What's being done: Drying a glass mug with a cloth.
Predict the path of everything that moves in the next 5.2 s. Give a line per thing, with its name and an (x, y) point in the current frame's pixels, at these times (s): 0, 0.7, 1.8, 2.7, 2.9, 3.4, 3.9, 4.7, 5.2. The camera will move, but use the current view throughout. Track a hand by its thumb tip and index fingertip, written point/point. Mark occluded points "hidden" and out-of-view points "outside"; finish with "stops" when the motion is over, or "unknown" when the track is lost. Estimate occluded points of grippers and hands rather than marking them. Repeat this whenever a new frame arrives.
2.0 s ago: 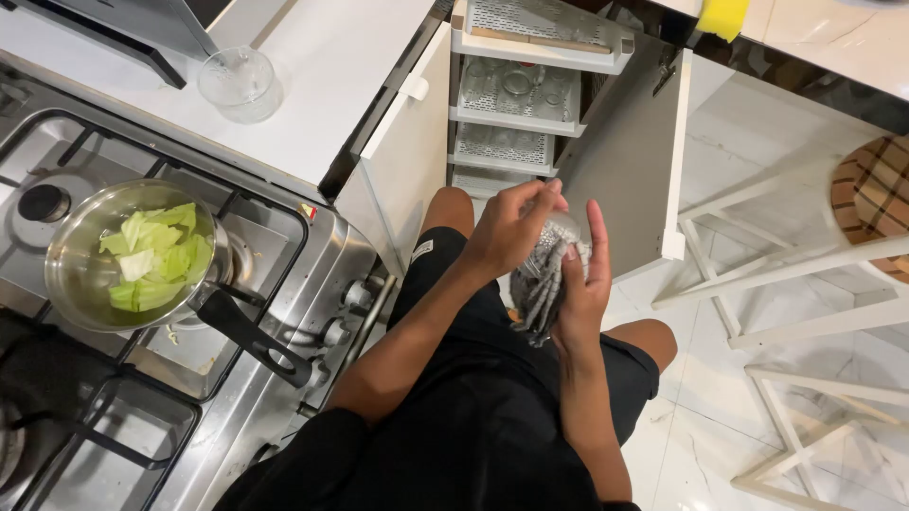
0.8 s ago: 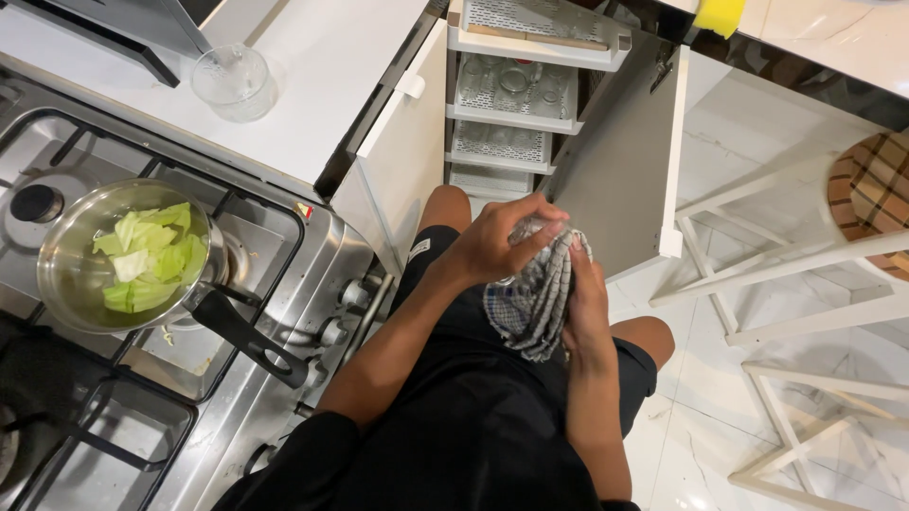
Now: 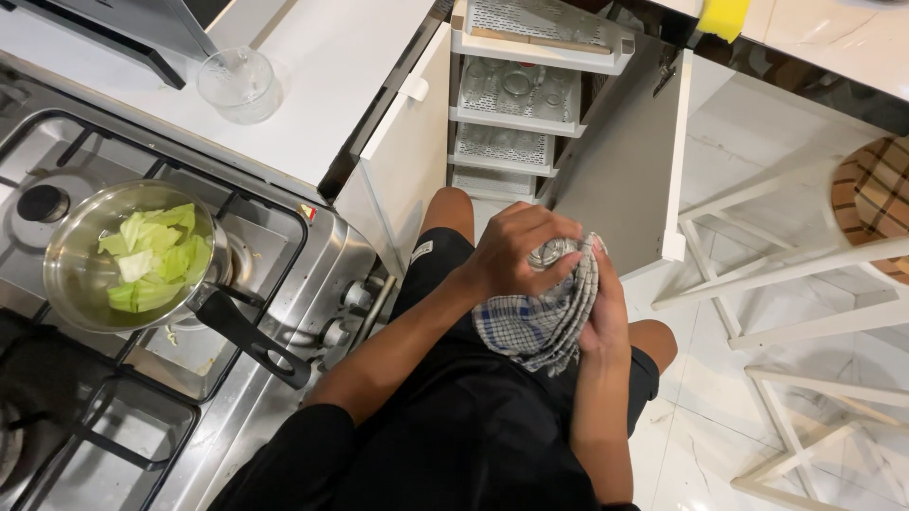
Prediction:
clear glass mug: (555, 257) (547, 233) (541, 233) (536, 232) (537, 234) (551, 226) (561, 228) (553, 223) (542, 232)
checkered dish cloth: (540, 311) (524, 303) (523, 297) (524, 289) (521, 295) (525, 283) (528, 291) (530, 282) (521, 293)
left hand: (575, 254)/(573, 237) (570, 222)/(570, 231) (559, 235)/(561, 222) (555, 216)/(557, 230) (567, 233)/(557, 227) (528, 172)/(560, 196) (551, 194)/(577, 202) (526, 173)/(552, 188) (541, 199)/(558, 215)
right hand: (600, 245)/(576, 239) (590, 242)/(566, 221) (585, 242)/(563, 229) (585, 251)/(559, 240) (579, 240)/(555, 234) (563, 262)/(547, 246) (593, 244)/(573, 236) (563, 244)/(546, 237) (581, 242)/(547, 234)

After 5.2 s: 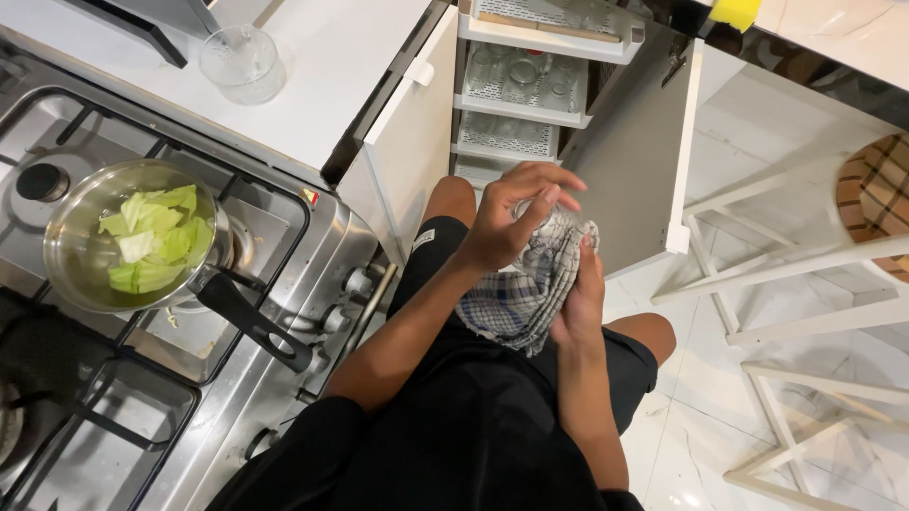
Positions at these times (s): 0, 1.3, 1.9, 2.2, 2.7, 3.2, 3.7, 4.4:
left hand: (554, 193)/(570, 209) (536, 185)/(564, 211) (530, 169)/(555, 203) (548, 183)/(553, 232) (567, 180)/(575, 182) (549, 201)/(562, 208) (569, 189)/(569, 191) (549, 171)/(560, 195)
right hand: (591, 238)/(556, 229) (590, 260)/(559, 231) (532, 264)/(532, 230) (513, 282)/(520, 247) (571, 251)/(560, 235) (577, 241)/(553, 235) (543, 240)/(539, 233) (547, 235)/(541, 218)

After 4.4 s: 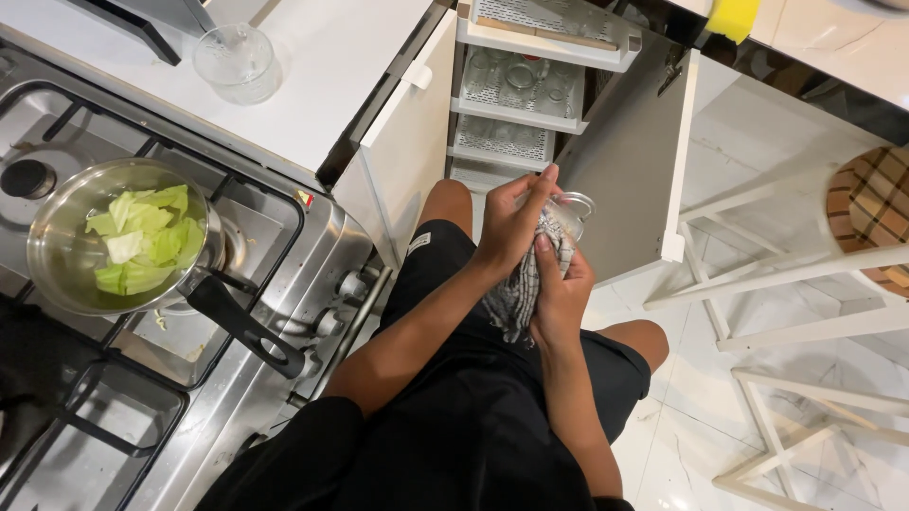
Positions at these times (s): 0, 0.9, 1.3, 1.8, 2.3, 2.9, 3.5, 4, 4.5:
clear glass mug: (555, 223) (521, 227) (535, 225) (544, 220) (537, 229) (546, 229) (536, 227) (539, 250) (553, 245)
checkered dish cloth: (525, 281) (530, 239) (521, 304) (527, 334) (531, 304) (520, 337) (509, 324) (546, 318) (537, 327)
left hand: (550, 176)/(560, 201) (508, 192)/(537, 200) (527, 193)/(537, 208) (531, 192)/(550, 206) (529, 201)/(543, 213) (537, 202)/(549, 214) (529, 196)/(537, 207) (542, 233)/(548, 227) (562, 225)/(572, 207)
right hand: (546, 240)/(540, 223) (537, 254)/(537, 208) (523, 254)/(516, 249) (533, 264)/(531, 249) (543, 258)/(551, 237) (546, 256)/(542, 236) (524, 261)/(520, 262) (577, 256)/(561, 251) (559, 257)/(551, 249)

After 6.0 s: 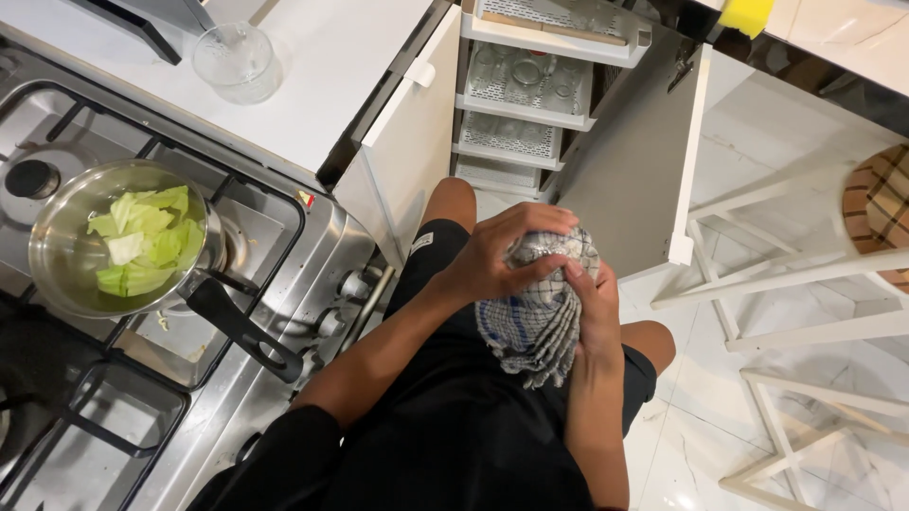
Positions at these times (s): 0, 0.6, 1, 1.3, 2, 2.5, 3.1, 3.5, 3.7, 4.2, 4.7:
clear glass mug: (547, 253) (549, 238) (546, 223) (551, 224) (530, 225) (537, 259) (537, 250) (534, 247) (534, 246) (539, 254) (538, 244)
checkered dish cloth: (535, 309) (522, 300) (518, 315) (523, 305) (548, 300) (580, 291) (568, 298) (567, 269) (559, 290) (562, 301) (549, 283)
left hand: (563, 264)/(562, 226) (556, 207)/(567, 219) (551, 211)/(544, 192) (559, 212)/(565, 206) (532, 192)/(533, 198) (549, 226)/(535, 230) (539, 238)/(544, 214) (528, 234)/(534, 208) (514, 249)/(527, 215) (528, 241)/(534, 230) (537, 234)/(535, 229)
right hand: (573, 263)/(556, 251) (537, 279)/(541, 258) (572, 250)/(553, 243) (555, 254)/(547, 237) (590, 255)/(571, 255) (567, 260)/(581, 242) (585, 252)/(582, 249) (558, 270)/(572, 225) (559, 271)/(567, 222) (557, 256)/(557, 214) (542, 277)/(549, 231)

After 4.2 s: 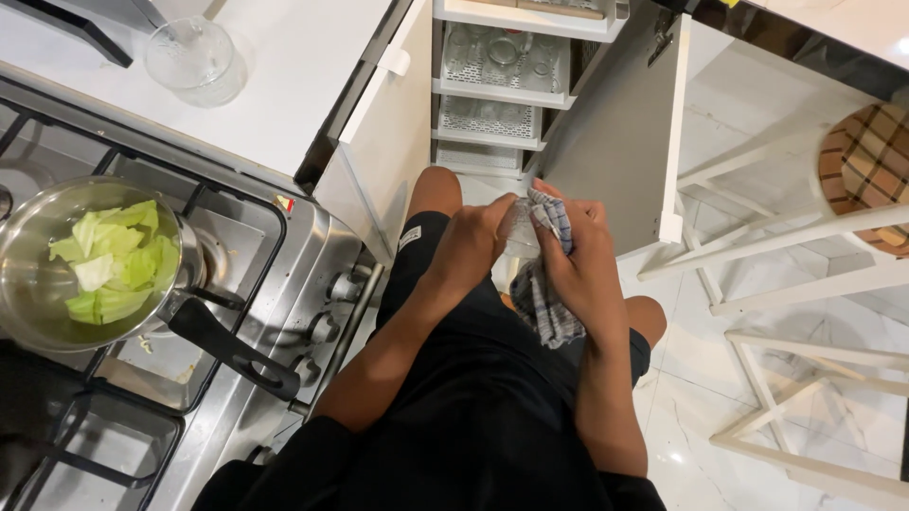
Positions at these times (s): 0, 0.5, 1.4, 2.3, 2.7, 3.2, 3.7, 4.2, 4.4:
checkered dish cloth: (547, 274) (533, 257) (530, 270) (570, 275) (543, 281) (542, 281) (535, 281) (528, 271) (533, 270)
left hand: (509, 215)/(514, 203) (517, 207)/(516, 202) (502, 217)/(520, 193) (513, 214)/(513, 197) (513, 205)/(508, 194) (526, 232)/(521, 212) (516, 223)/(508, 209) stops
right hand: (539, 228)/(537, 184) (525, 251)/(529, 202) (517, 261)/(521, 208) (580, 225)/(575, 206) (560, 232)/(550, 213) (553, 235)/(546, 213) (540, 244)/(538, 220) (517, 267)/(513, 224) (536, 270)/(532, 214)

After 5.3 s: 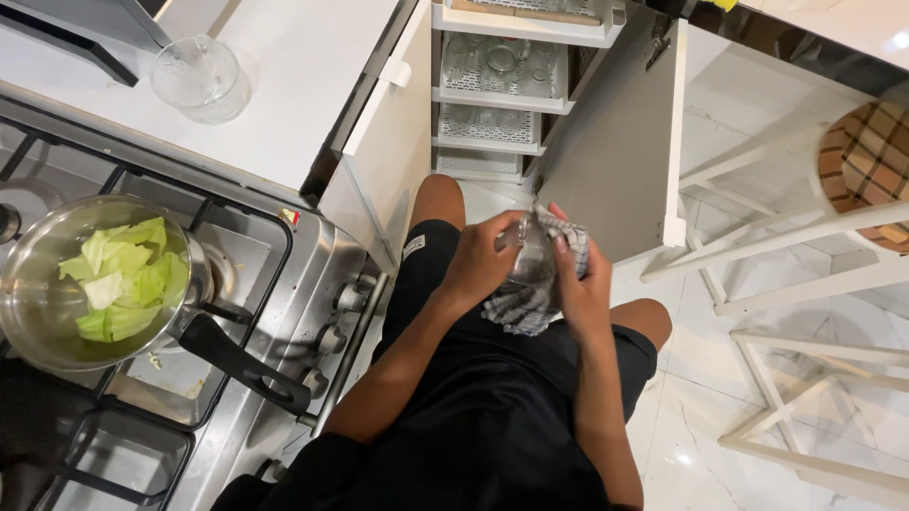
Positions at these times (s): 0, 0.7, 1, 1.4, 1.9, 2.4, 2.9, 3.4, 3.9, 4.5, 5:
checkered dish cloth: (540, 281) (554, 289) (555, 287) (559, 302) (553, 283) (535, 296) (537, 290) (554, 261) (558, 296) (553, 291) (574, 261)
left hand: (520, 239)/(528, 215) (521, 231)/(526, 202) (516, 223)/(517, 198) (514, 232)/(517, 212) (526, 238)/(538, 221) (522, 222)/(530, 210) (536, 216)/(535, 231) (544, 232)/(524, 213) (564, 256)/(544, 227) (550, 243)/(539, 230) (527, 214)/(524, 222)
right hand: (559, 239)/(551, 224) (563, 241)/(557, 218) (546, 245)/(548, 226) (549, 250)/(546, 237) (544, 235)/(559, 237) (562, 236)/(555, 232) (569, 241)/(564, 231) (553, 241)/(553, 239) (569, 242)/(556, 245) (559, 249)/(556, 258) (607, 236)/(598, 229)

